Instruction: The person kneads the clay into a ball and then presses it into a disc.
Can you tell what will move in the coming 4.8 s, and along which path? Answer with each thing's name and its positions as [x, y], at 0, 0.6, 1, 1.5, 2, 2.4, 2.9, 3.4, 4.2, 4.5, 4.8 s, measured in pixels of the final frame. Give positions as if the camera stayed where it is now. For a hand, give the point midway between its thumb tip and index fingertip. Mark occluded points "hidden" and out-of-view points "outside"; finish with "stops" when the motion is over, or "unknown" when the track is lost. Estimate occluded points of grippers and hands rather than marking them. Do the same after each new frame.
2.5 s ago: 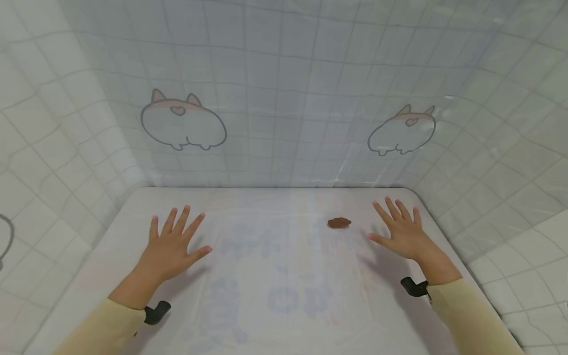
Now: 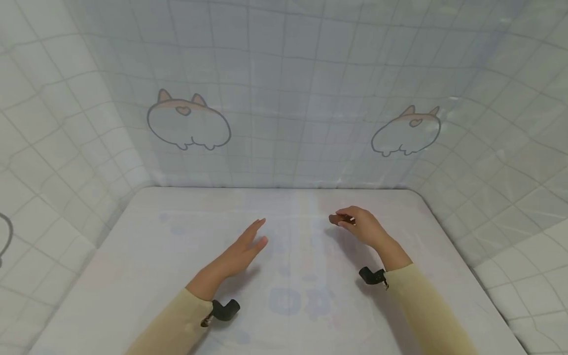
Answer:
brown lump of clay: [341, 219] [320, 215] [304, 222] [287, 232] [288, 237] [297, 243] [286, 252] [287, 246] stops
left hand: [257, 230] [265, 213] [269, 207] [268, 204] [270, 203] [282, 210] [259, 205] [268, 205] [274, 214] [267, 212] [269, 207]
right hand: [331, 220] [313, 216] [294, 223] [278, 236] [287, 225] [303, 202] [281, 219] [291, 225] [302, 204] [294, 213] [293, 215]

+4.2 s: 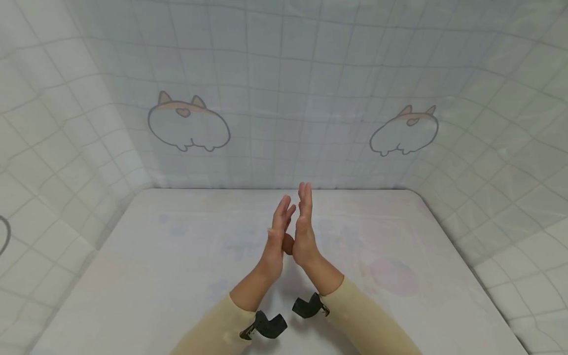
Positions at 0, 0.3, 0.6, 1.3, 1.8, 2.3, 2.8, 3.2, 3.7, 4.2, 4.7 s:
left hand: [270, 212] [263, 210] [265, 204] [279, 210] [271, 214] [262, 210] [264, 206] [274, 212] [274, 216] [260, 203] [274, 205]
right hand: [298, 202] [290, 210] [289, 213] [297, 209] [297, 199] [283, 215] [289, 223] [301, 218] [298, 208] [286, 218] [298, 217]

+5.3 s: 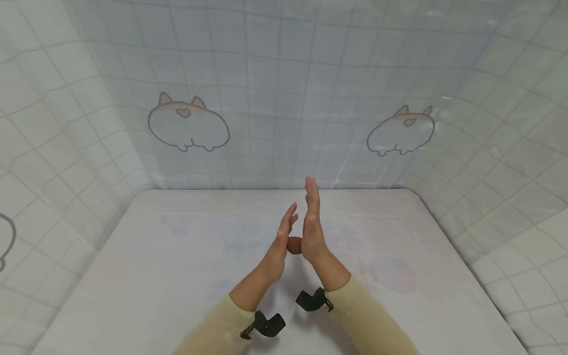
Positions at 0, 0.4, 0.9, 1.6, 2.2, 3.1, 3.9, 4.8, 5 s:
brown lump of clay: [295, 246] [294, 244] [286, 243] [285, 243] [294, 242] [284, 239] [281, 245] [291, 246] [292, 245]
left hand: [280, 217] [277, 217] [268, 207] [268, 196] [283, 209] [263, 203] [262, 195] [282, 214] [280, 215]
right hand: [304, 199] [296, 200] [285, 213] [286, 219] [297, 198] [282, 206] [280, 225] [295, 202] [296, 199]

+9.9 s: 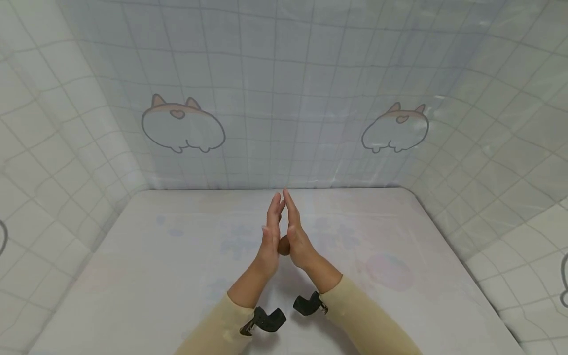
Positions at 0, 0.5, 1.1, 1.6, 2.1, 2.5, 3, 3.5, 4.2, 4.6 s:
left hand: [263, 209] [254, 198] [271, 201] [275, 211] [268, 211] [255, 200] [261, 196] [275, 212] [264, 215] unknown
right hand: [281, 210] [277, 222] [283, 217] [282, 203] [282, 199] [278, 211] [285, 218] [291, 211] [288, 215] unknown

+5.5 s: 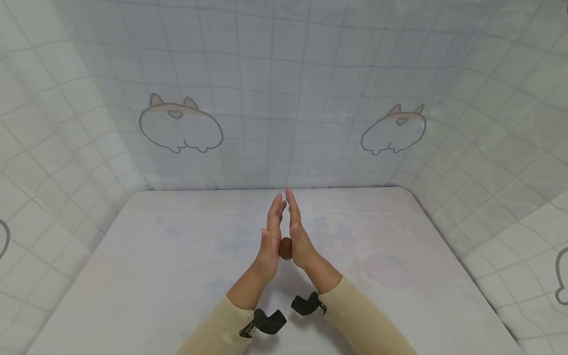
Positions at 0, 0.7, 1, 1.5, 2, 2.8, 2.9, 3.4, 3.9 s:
left hand: [263, 211] [250, 200] [262, 201] [277, 213] [259, 206] [254, 195] [260, 198] [273, 215] [258, 211]
right hand: [285, 209] [282, 222] [287, 222] [297, 203] [282, 210] [286, 218] [287, 216] [291, 202] [282, 210]

